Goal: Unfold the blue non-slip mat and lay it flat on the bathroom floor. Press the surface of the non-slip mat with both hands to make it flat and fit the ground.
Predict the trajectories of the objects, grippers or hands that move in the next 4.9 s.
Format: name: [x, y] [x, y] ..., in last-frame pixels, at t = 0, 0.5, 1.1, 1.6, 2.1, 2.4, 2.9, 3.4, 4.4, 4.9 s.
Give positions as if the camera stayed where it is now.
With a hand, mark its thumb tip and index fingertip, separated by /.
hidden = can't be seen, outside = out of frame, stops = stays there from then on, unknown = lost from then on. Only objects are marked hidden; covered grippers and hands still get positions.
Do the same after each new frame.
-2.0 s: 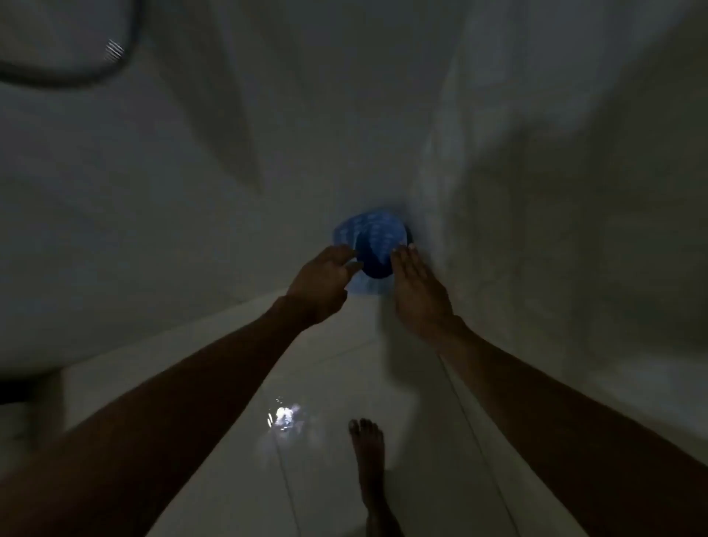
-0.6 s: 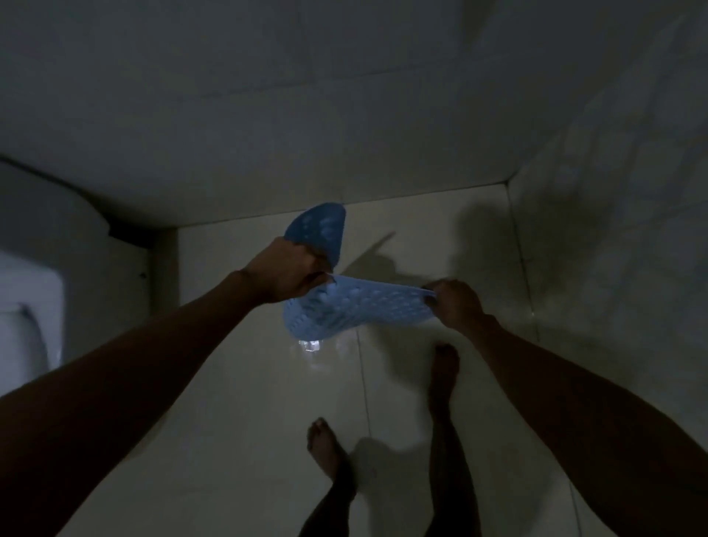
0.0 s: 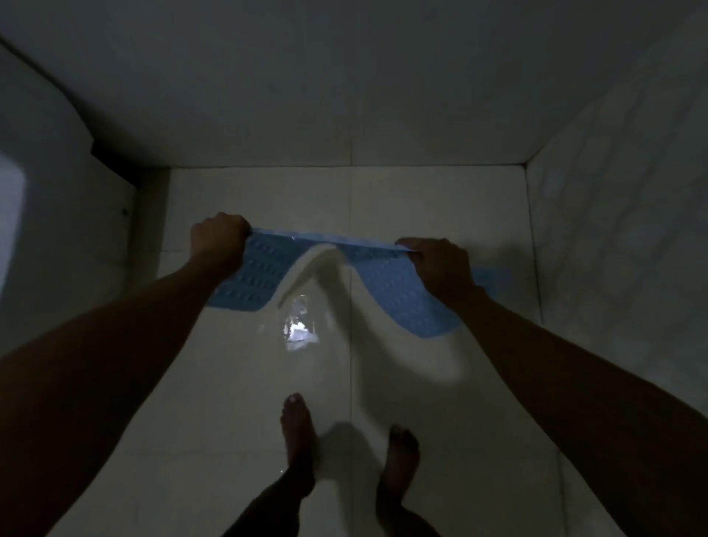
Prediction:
blue non-slip bath mat: [345, 244] [360, 285] [362, 321] stops
left hand: [238, 244]/[245, 230] [284, 323]/[292, 311] [317, 287]/[302, 270] [311, 303]/[298, 284] [312, 304]/[298, 284] [313, 300]/[299, 281] [312, 301]/[298, 282] [313, 300]/[299, 282] [281, 269]/[263, 254] [285, 269]/[249, 249]
right hand: [410, 247]/[397, 242] [418, 318]/[408, 307] [382, 293]/[380, 276] [378, 310]/[377, 293] [378, 312]/[377, 294] [379, 307]/[378, 291] [379, 309]/[378, 292] [379, 308]/[379, 292] [295, 269]/[312, 253] [294, 268]/[321, 247]

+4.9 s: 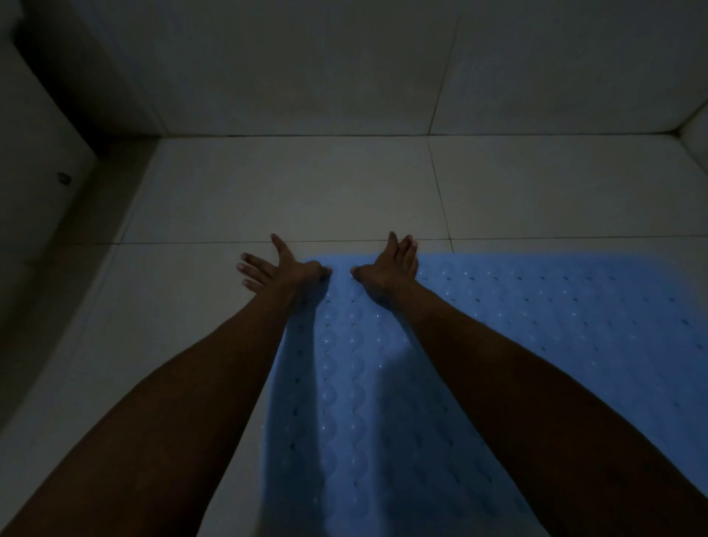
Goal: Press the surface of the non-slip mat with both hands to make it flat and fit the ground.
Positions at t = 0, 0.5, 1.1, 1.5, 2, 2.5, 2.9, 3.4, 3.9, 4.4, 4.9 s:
left hand: [334, 271]/[270, 235] [317, 289]/[269, 243] [313, 292]/[259, 242] [308, 314]/[260, 250] [310, 312]/[262, 256] [305, 342]/[258, 267] [304, 364]/[258, 285] [304, 369]/[271, 289] [302, 395]/[271, 303] [300, 423]/[267, 321] [301, 424]/[266, 334]
right hand: [351, 270]/[397, 234] [331, 271]/[397, 237] [328, 281]/[389, 238] [325, 290]/[387, 245] [322, 308]/[385, 256] [321, 329]/[376, 273] [320, 337]/[395, 290] [315, 365]/[382, 298] [312, 394]/[378, 313] [313, 403]/[397, 334] [320, 443]/[391, 341]

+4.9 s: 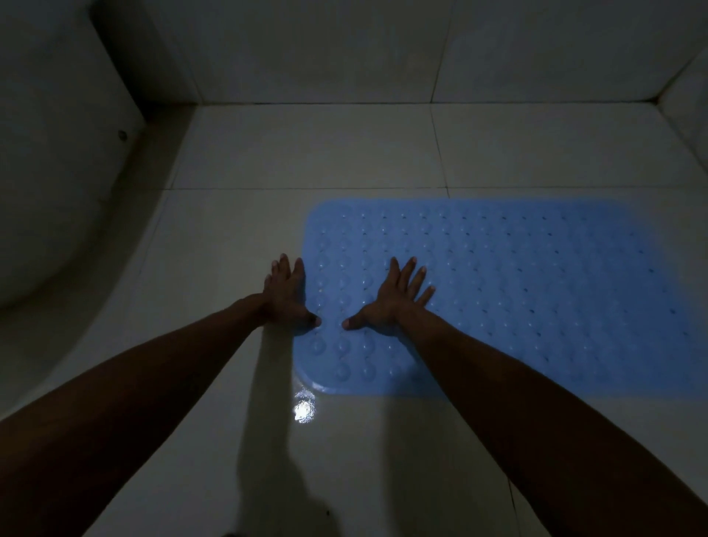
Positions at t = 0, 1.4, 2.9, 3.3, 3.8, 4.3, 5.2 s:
left hand: [325, 321]/[296, 257] [347, 369]/[306, 282] [373, 348]/[316, 266] [370, 344]/[318, 268] [369, 326]/[317, 270] [370, 323]/[316, 253] [371, 299]/[327, 241]
right hand: [342, 330]/[398, 261] [337, 349]/[394, 277] [385, 376]/[411, 290] [387, 352]/[419, 284] [389, 352]/[429, 275] [386, 327]/[438, 267] [389, 305]/[443, 247]

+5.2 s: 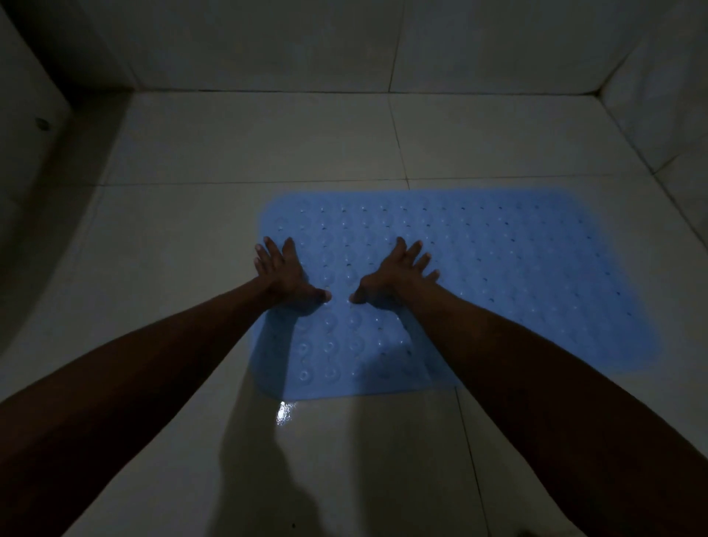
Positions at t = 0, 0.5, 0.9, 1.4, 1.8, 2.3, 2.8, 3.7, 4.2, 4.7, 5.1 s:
left hand: [332, 296]/[284, 238] [328, 277]/[278, 230] [331, 272]/[289, 214] [327, 253]/[276, 204] [331, 248]/[287, 206] [328, 236]/[287, 203] [328, 230]/[285, 196] [326, 220]/[286, 179] unknown
right hand: [351, 301]/[404, 239] [347, 276]/[393, 236] [346, 276]/[397, 220] [345, 259]/[394, 227] [344, 257]/[384, 204] [344, 239]/[382, 206] [345, 238]/[384, 192] [342, 220]/[383, 181] [341, 208]/[385, 182] [338, 205]/[391, 176] [385, 203]/[419, 183]

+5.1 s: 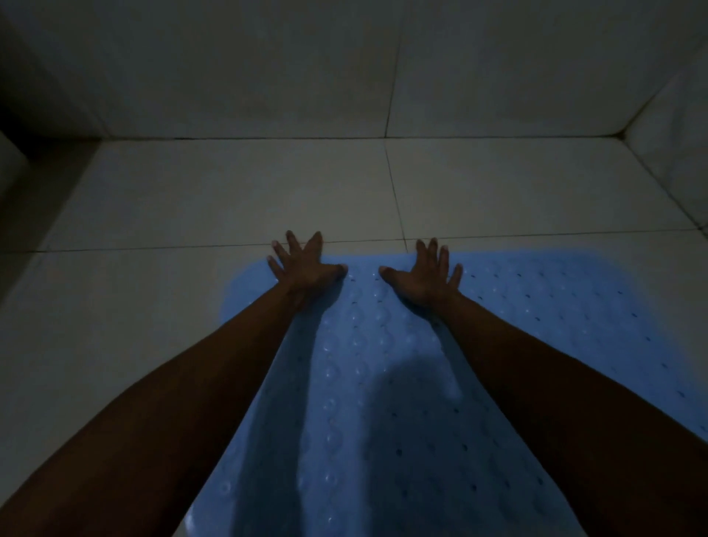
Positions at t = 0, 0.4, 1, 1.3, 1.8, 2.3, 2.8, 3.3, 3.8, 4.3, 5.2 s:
left hand: [348, 262]/[317, 231] [353, 266]/[314, 230] [354, 270]/[301, 230] [354, 285]/[304, 234] [354, 293]/[305, 238] [354, 315]/[312, 249] [355, 313]/[312, 252] [359, 325]/[316, 257] [360, 338]/[321, 266] [367, 352]/[326, 277] [368, 366]/[337, 292]
right hand: [379, 269]/[421, 242] [377, 272]/[434, 238] [376, 284]/[431, 249] [377, 290]/[430, 248] [378, 286]/[429, 255] [379, 317]/[432, 257] [379, 319]/[440, 271] [380, 339]/[432, 276] [382, 346]/[415, 289] [381, 361]/[416, 294] [384, 389]/[421, 316]

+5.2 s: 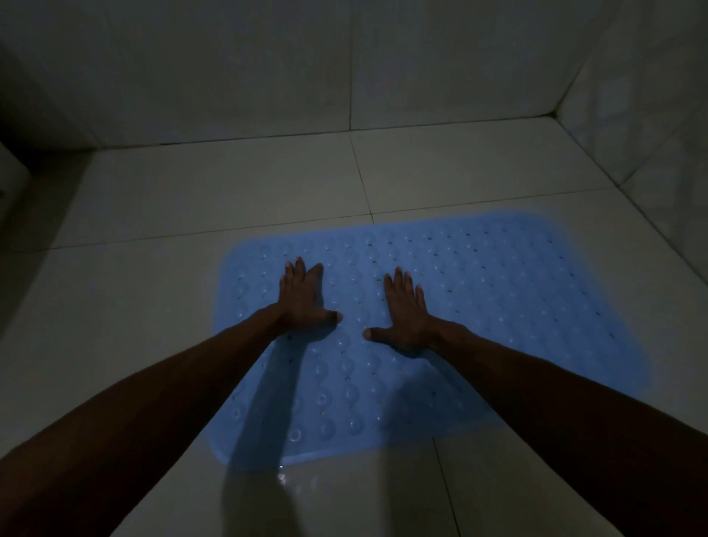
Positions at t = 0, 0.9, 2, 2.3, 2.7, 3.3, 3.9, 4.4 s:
left hand: [346, 316]/[316, 260] [351, 339]/[329, 278] [356, 386]/[327, 302] [358, 387]/[327, 305] [365, 401]/[330, 314] [357, 425]/[327, 318] [410, 417]/[366, 317] [416, 413]/[365, 316]
right hand: [360, 332]/[387, 273] [364, 359]/[394, 283] [368, 387]/[397, 303] [369, 390]/[401, 316] [377, 419]/[398, 317] [376, 419]/[400, 321] [425, 408]/[428, 321] [425, 407]/[431, 317]

